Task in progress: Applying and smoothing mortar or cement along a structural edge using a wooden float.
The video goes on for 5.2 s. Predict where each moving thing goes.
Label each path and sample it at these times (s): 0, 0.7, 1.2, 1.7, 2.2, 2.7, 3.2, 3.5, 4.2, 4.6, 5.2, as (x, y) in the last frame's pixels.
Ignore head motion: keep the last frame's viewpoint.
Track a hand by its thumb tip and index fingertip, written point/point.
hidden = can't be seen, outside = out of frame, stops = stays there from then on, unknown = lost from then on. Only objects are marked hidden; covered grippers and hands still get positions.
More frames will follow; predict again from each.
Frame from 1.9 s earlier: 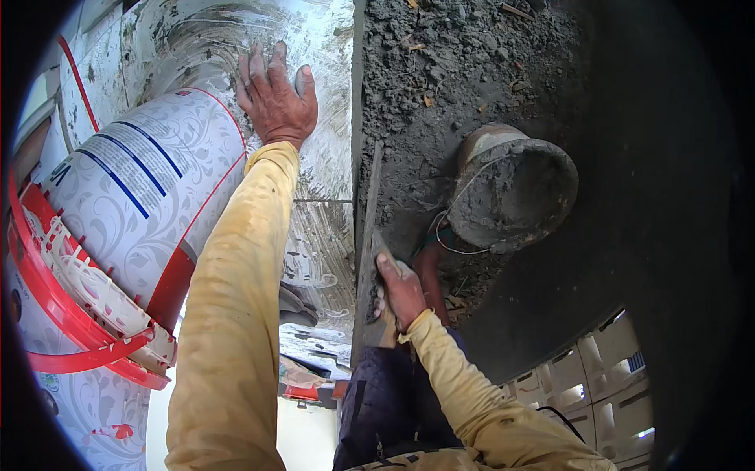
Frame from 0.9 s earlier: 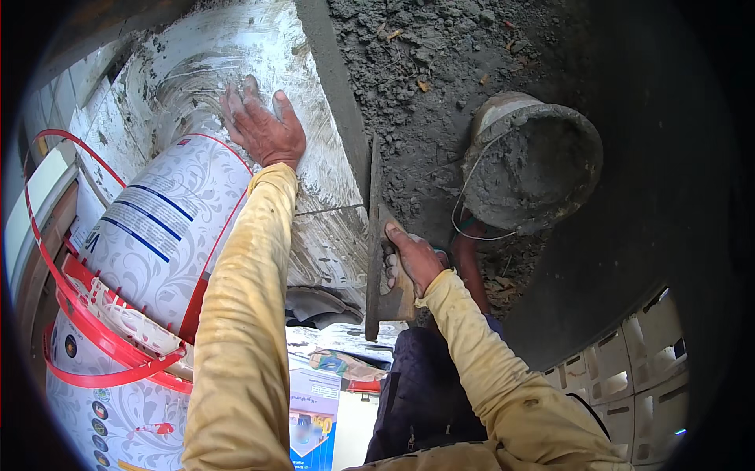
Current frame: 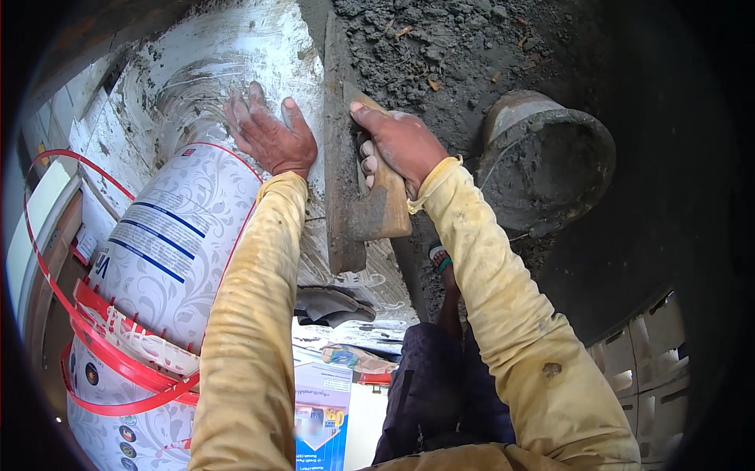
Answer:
wooden float: (349, 153) (388, 241) (377, 223) (342, 142) (370, 176) (391, 253) (365, 195) (358, 167) (376, 220) (380, 219) (365, 201)
right hand: (356, 109)/(359, 133) (394, 229)/(400, 246) (384, 211)/(389, 234) (347, 101)/(352, 126) (374, 155)/(380, 178) (397, 237)/(404, 254) (371, 170)/(377, 196) (360, 140)/(366, 167) (385, 210)/(391, 226) (392, 216)/(399, 231) (377, 211)/(391, 217)

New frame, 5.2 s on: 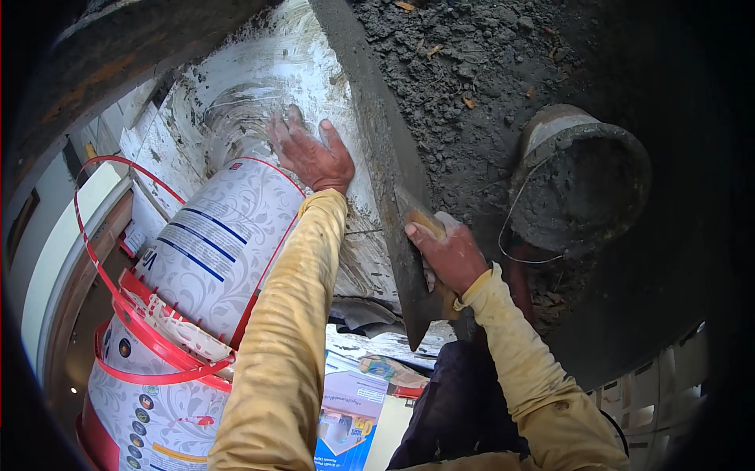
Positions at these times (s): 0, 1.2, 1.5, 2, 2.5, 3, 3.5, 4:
wooden float: (399, 218) (414, 256) (414, 203) (421, 259) (467, 249) (473, 245) (445, 240) (516, 262)
left hand: (326, 124)/(290, 109) (328, 122)/(292, 108) (326, 123)/(290, 108) (326, 121)/(291, 107) (312, 115)/(281, 100) (377, 124)/(356, 93) (363, 83)/(344, 62) (415, 193)/(386, 156)
right hand: (408, 229)/(424, 235) (421, 257)/(436, 260) (424, 199)/(433, 218) (427, 261)/(439, 267) (488, 257)/(480, 259) (492, 254)/(481, 246) (465, 229)/(475, 203) (539, 294)/(526, 267)

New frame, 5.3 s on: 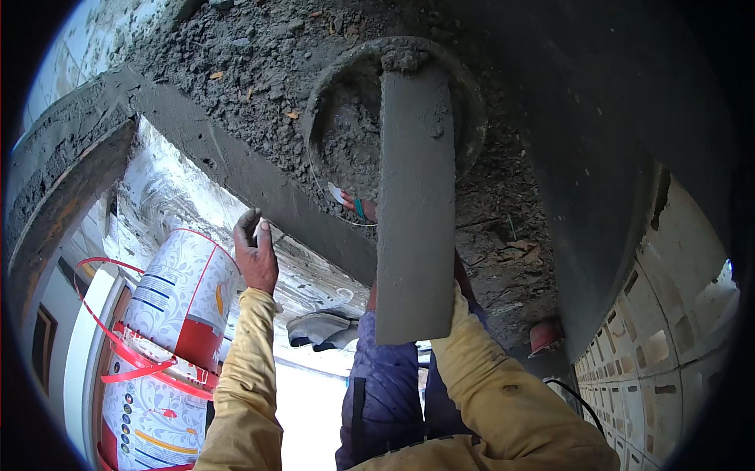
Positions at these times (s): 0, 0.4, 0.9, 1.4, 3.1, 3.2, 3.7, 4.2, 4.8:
wooden float: (416, 203) (415, 196) (288, 207) (293, 241) (274, 190) (271, 192) (245, 178) (255, 216) (232, 170)
left hand: (260, 223)/(251, 211) (191, 193)/(174, 190) (174, 167)/(161, 171) (174, 168)/(160, 171) (177, 165)/(160, 169) stops
right hand: (405, 228)/(392, 217) (409, 229)/(396, 219) (285, 202)/(301, 205) (297, 241)/(316, 235) (270, 179)/(291, 190) (271, 173)/(287, 187) (236, 165)/(265, 170) (250, 206)/(270, 204) (215, 156)/(246, 154)

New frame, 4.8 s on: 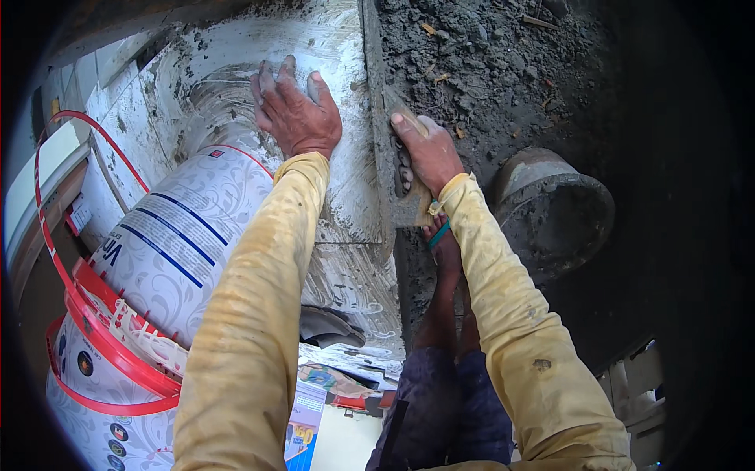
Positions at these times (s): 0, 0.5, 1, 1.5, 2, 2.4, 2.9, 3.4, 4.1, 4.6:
wooden float: (387, 141) (412, 191) (387, 155) (394, 237) (406, 192) (400, 253) (418, 240) (400, 232) (414, 283) (402, 232)
right hand: (394, 117)/(402, 133) (426, 186)/(425, 197) (402, 133)/(413, 144) (402, 228)/(413, 237) (417, 178)/(414, 199) (413, 237)/(423, 241) (432, 233)/(430, 244) (405, 212)/(408, 229) (425, 276)/(427, 281) (406, 220)/(415, 232)

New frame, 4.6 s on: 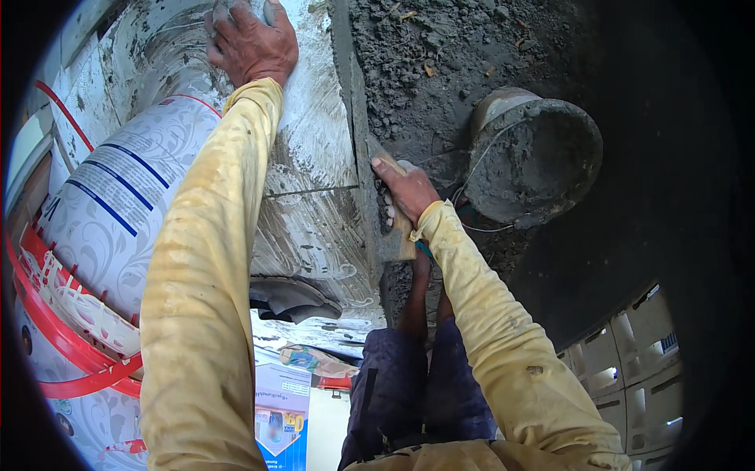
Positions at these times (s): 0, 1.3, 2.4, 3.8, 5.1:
wooden float: (369, 179) (383, 226) (378, 254) (387, 271) (375, 290)
right hand: (372, 162)/(384, 180) (393, 210)/(401, 230) (388, 244)/(391, 254) (395, 258)/(391, 273) (389, 283)/(385, 281)

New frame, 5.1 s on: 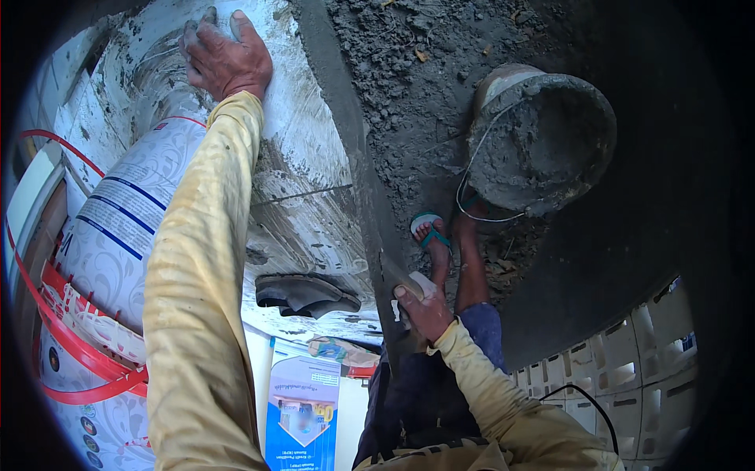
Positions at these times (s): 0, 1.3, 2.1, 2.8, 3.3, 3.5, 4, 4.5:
wooden float: (385, 285) (350, 235) (371, 102) (372, 151) (396, 171) (373, 102) (351, 53) (362, 119)
left hand: (243, 15)/(207, 12) (223, 27)/(195, 21) (308, 139)/(274, 120) (307, 127)/(276, 111) unknown
right hand: (397, 279)/(396, 275) (388, 256)/(389, 245) (379, 90)/(378, 105) (371, 155)/(384, 139) (406, 167)/(404, 164) (377, 91)/(378, 94) (354, 36)/(353, 47) (366, 111)/(375, 110)

